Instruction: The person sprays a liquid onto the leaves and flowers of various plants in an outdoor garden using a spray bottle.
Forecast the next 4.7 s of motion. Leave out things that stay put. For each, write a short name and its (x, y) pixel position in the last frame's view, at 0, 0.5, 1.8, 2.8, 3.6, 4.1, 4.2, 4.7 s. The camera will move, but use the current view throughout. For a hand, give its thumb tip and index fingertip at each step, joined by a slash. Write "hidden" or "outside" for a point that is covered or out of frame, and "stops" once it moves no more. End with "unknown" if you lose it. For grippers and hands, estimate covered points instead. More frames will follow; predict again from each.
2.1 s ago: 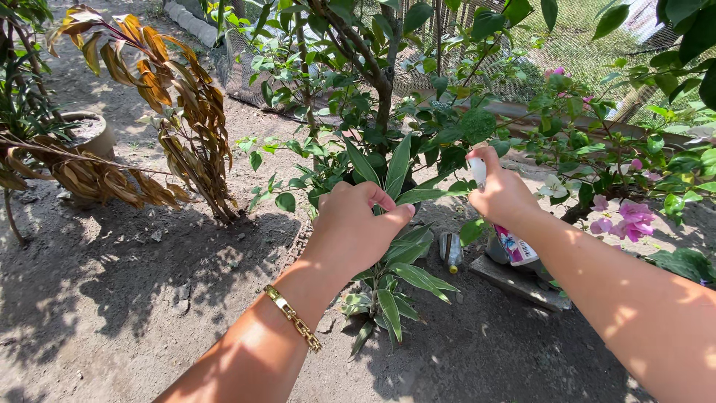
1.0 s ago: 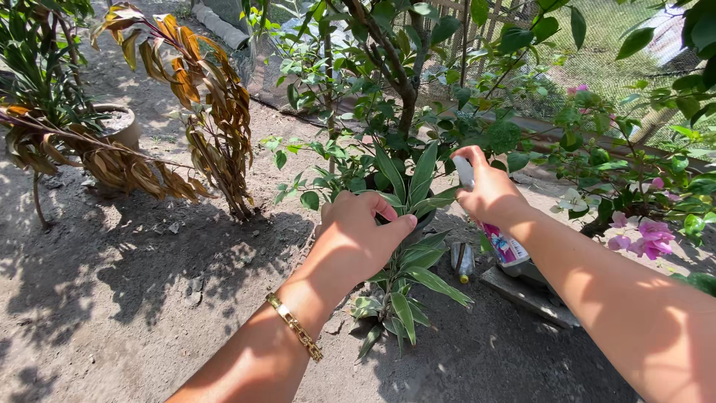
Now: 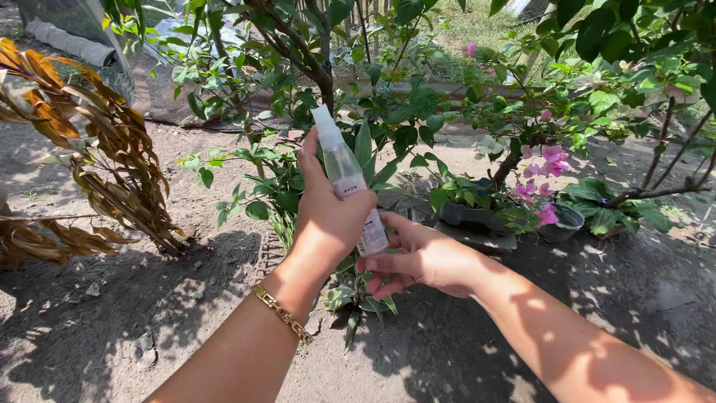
small clear spray bottle with white nozzle and pink label: (350, 185) (330, 182) (306, 207) (316, 218) (314, 249) (318, 260) (318, 263) (349, 260)
left hand: (369, 195)/(312, 127) (347, 166)/(304, 86) (321, 196)/(322, 159) (336, 198)/(337, 165) (332, 230)/(330, 194) (333, 243)/(334, 209) (334, 241)/(336, 210) (367, 239)/(373, 210)
right hand: (370, 256)/(362, 229) (330, 269)/(327, 244) (426, 213)/(423, 201) (430, 214)/(425, 203) (424, 220)/(421, 209) (423, 225)/(420, 215) stops

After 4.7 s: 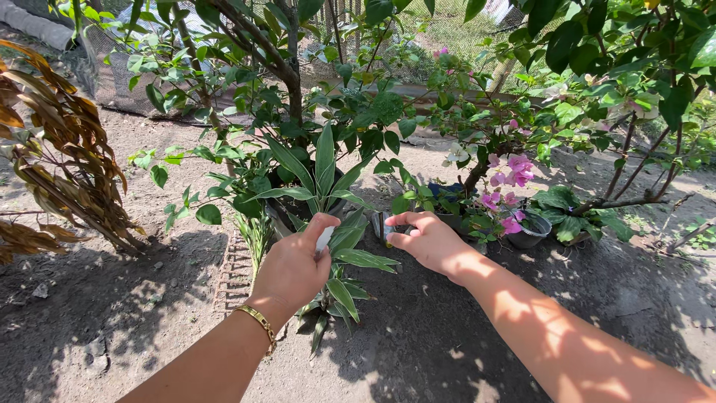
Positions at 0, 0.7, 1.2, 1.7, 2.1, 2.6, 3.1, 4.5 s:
small clear spray bottle with white nozzle and pink label: (304, 274) (317, 230) (319, 236) (307, 224) (289, 207) (299, 204) (327, 216) (307, 244)
left hand: (324, 252)/(332, 222) (339, 207)/(338, 174) (342, 213)/(342, 179) (325, 200)/(323, 164) (304, 186)/(304, 152) (321, 171)/(306, 136) (306, 132)/(342, 178) (318, 173)/(321, 223)
right hand: (388, 239)/(388, 227) (389, 236)/(388, 225) (390, 234)/(388, 222) (390, 232)/(387, 220) (394, 230)/(391, 219) (372, 215)/(371, 194) (330, 261)/(320, 235) (397, 235)/(390, 229)

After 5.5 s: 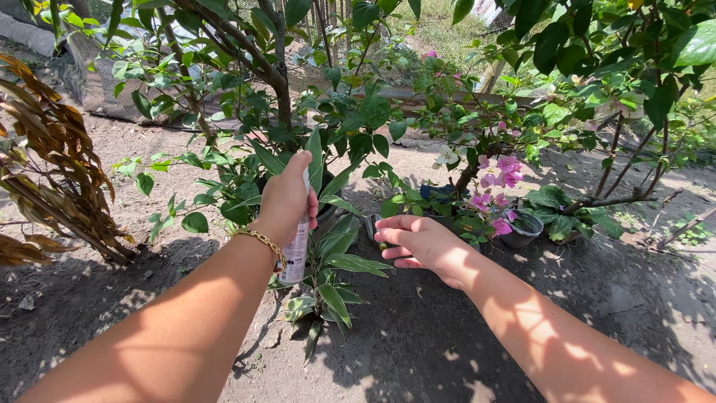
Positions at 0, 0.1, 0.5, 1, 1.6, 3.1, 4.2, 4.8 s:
small clear spray bottle with white nozzle and pink label: (298, 229) (294, 224) (294, 273) (291, 276) (288, 279) (489, 78) (479, 209) (466, 218)
left hand: (305, 155)/(312, 199) (302, 152)/(310, 189) (308, 203)/(310, 247) (296, 242)/(297, 290) (303, 212)/(306, 258) (413, 126)/(392, 141) (391, 137)/(375, 153) (390, 160)/(375, 175)
right hand: (384, 232)/(378, 229) (385, 230)/(378, 227) (391, 222)/(384, 218) (380, 235)/(375, 231) (376, 232)/(371, 229) (465, 63)/(476, 19) (441, 200)/(426, 167) (434, 207)/(422, 174)

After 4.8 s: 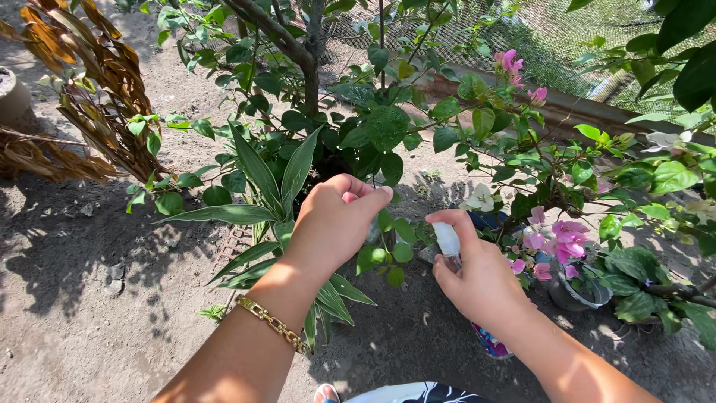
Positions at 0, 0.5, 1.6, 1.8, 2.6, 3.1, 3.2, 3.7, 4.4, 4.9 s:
small clear spray bottle with white nozzle and pink label: (470, 291) (471, 282) (502, 272) (536, 253) (663, 244) (612, 205) (591, 208) (526, 173) (473, 173) (487, 201)
left hand: (387, 193)/(371, 203) (391, 197)/(374, 207) (415, 197)/(397, 208) (438, 192)/(418, 202) (532, 184)/(502, 192) (650, 262)/(642, 123) (624, 245)/(633, 127) (568, 157)/(573, 54) (504, 151)/(535, 95) (510, 183)/(538, 137)
right hand: (436, 261)/(435, 215) (439, 253)/(443, 208) (473, 239)/(483, 198) (515, 218)/(540, 175) (642, 202)/(686, 153) (710, 133)/(671, 110) outside/(663, 114) (500, 237)/(503, 187) (667, 196)/(632, 192) (684, 221)/(648, 214)

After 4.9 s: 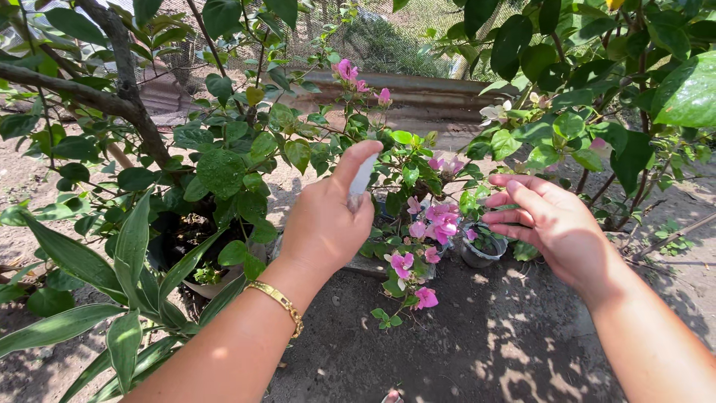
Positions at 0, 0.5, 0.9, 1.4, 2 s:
small clear spray bottle with white nozzle and pink label: (348, 218) (353, 163) (378, 200) (377, 263) (376, 314)
left hand: (364, 195)/(370, 147) (367, 146)/(374, 96) (391, 181)/(409, 134) (406, 259)/(422, 224) (385, 307)/(403, 279)
right hand: (512, 182)/(492, 180) (521, 191)/(504, 184) (501, 183)/(485, 179) (525, 205)/(507, 199) (522, 229)/(505, 222)

